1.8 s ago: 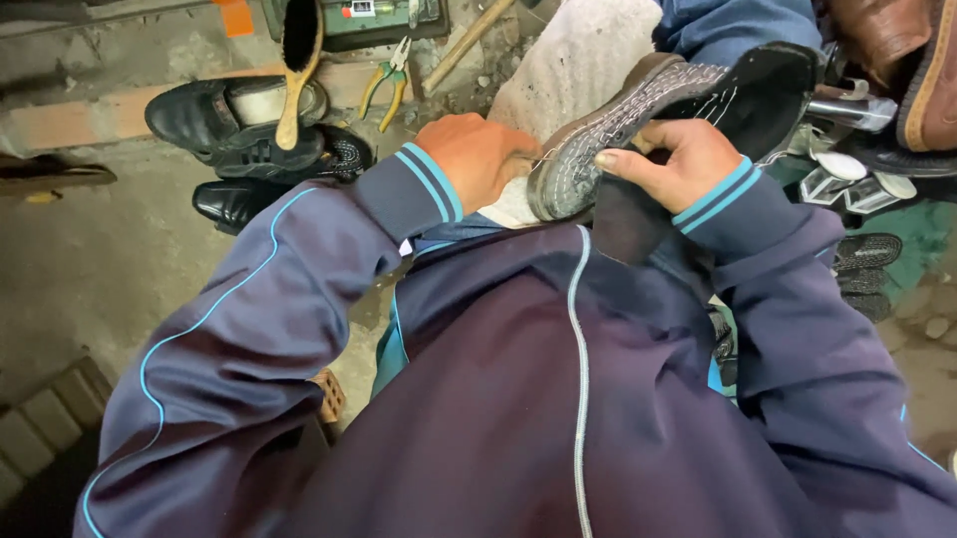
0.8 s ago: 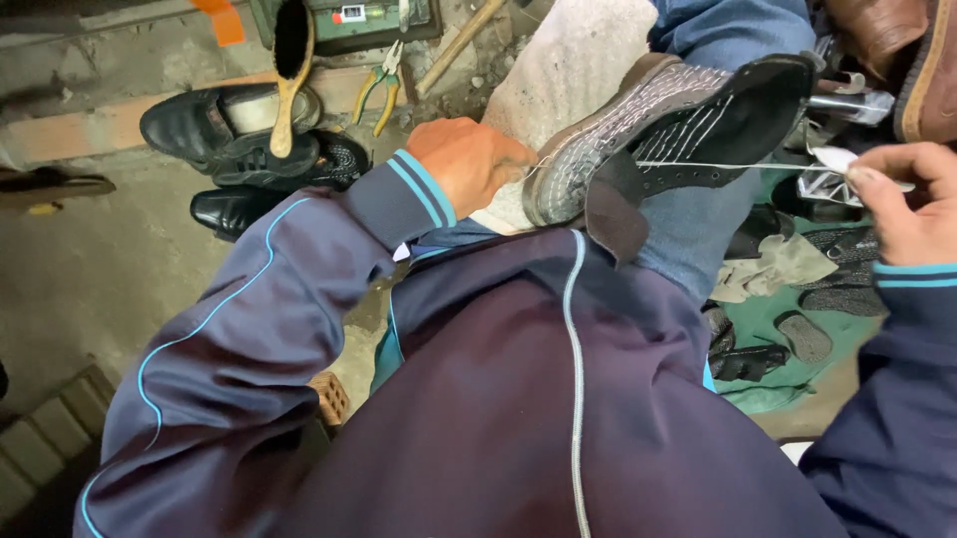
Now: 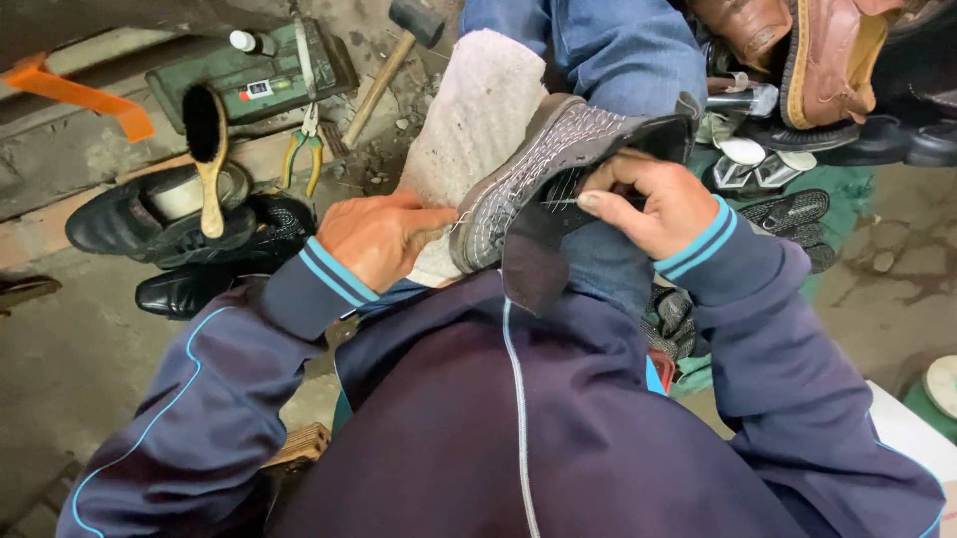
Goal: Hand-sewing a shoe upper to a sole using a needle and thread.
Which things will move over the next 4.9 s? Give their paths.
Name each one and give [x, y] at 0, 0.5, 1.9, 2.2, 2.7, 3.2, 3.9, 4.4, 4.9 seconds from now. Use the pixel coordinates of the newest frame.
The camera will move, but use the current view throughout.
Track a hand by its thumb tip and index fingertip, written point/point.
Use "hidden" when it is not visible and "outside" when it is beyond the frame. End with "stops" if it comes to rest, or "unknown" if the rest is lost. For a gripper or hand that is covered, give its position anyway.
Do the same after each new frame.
white thread: [562, 202] [470, 217] [480, 224] [474, 222] [461, 230] [448, 226] [460, 227] [441, 231] [435, 233]
small stitching awl: hidden hidden hidden hidden hidden [417, 233] [434, 233] [416, 234] [355, 253]
left hand: [436, 229]/[452, 219] [441, 230]/[459, 217] [453, 235]/[477, 212] [454, 236]/[464, 217] [457, 240]/[438, 243] [463, 236]/[410, 207] [464, 236]/[433, 235] [459, 241]/[407, 231] [392, 263]/[339, 255]
right hand: [583, 197]/[584, 199] [561, 186]/[559, 186] [546, 209]/[537, 206] [545, 204]/[540, 201] [542, 206]/[541, 210] [529, 203]/[521, 183] [508, 235]/[523, 211] [472, 256]/[519, 222] [561, 229]/[572, 217]

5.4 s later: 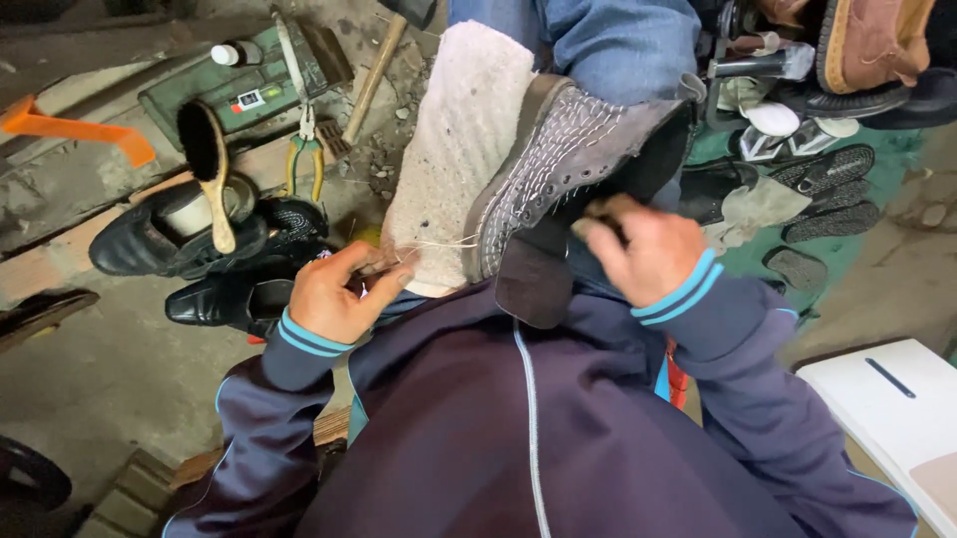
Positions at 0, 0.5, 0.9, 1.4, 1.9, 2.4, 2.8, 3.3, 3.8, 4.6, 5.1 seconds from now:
white thread: [446, 244] [577, 211] [576, 208] [445, 246] [644, 161] [630, 173] [647, 184] [636, 184] [634, 182] [628, 241] [562, 209]
small stitching awl: [377, 269] [382, 271] [334, 278] [364, 293] [380, 284] [425, 270] [414, 303] [394, 276] [437, 276] [405, 292] [450, 277]
left hand: [407, 273]/[386, 271] [412, 272]/[389, 272] [356, 279]/[331, 272] [397, 282]/[383, 279] [414, 274]/[396, 269] [461, 259]/[463, 269] [442, 281]/[430, 314] [428, 249]/[406, 270] [454, 261]/[456, 252] [446, 287]/[445, 303] [472, 258]/[454, 277]
right hand: [584, 223]/[592, 213] [618, 212]/[613, 207] [621, 197]/[607, 184] [592, 197]/[590, 187] [701, 156]/[702, 125] [482, 227]/[533, 238] [484, 214]/[509, 197] [535, 225]/[558, 230] [571, 232]/[575, 233] [783, 221]/[734, 266] [583, 201]/[606, 211]

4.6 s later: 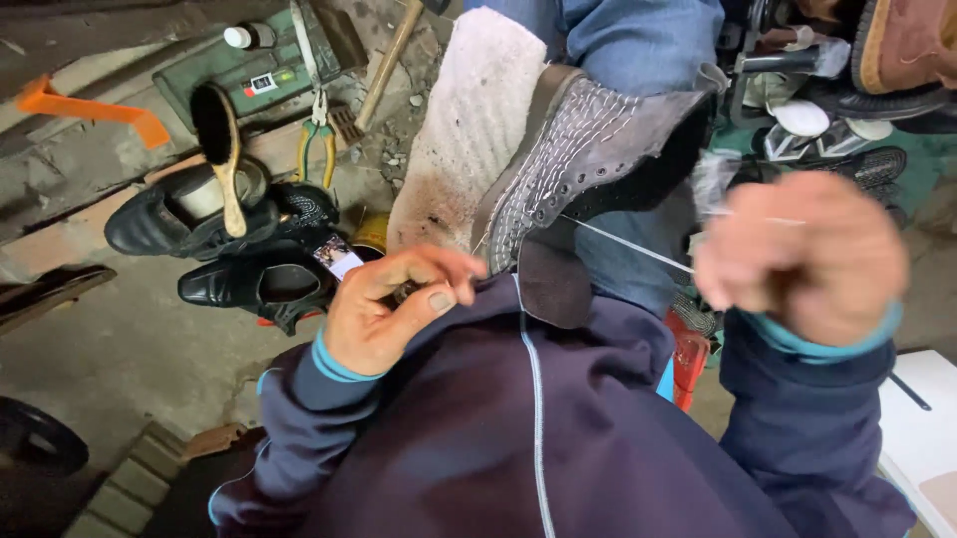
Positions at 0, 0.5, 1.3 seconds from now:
white thread: [636, 248] [571, 208] hidden
small stitching awl: [404, 291] [453, 274] [464, 252]
left hand: [446, 289]/[444, 304] [476, 256]/[457, 274] [485, 248]/[457, 265]
right hand: [800, 236]/[746, 279] [592, 201]/[616, 212] [655, 175]/[682, 171]

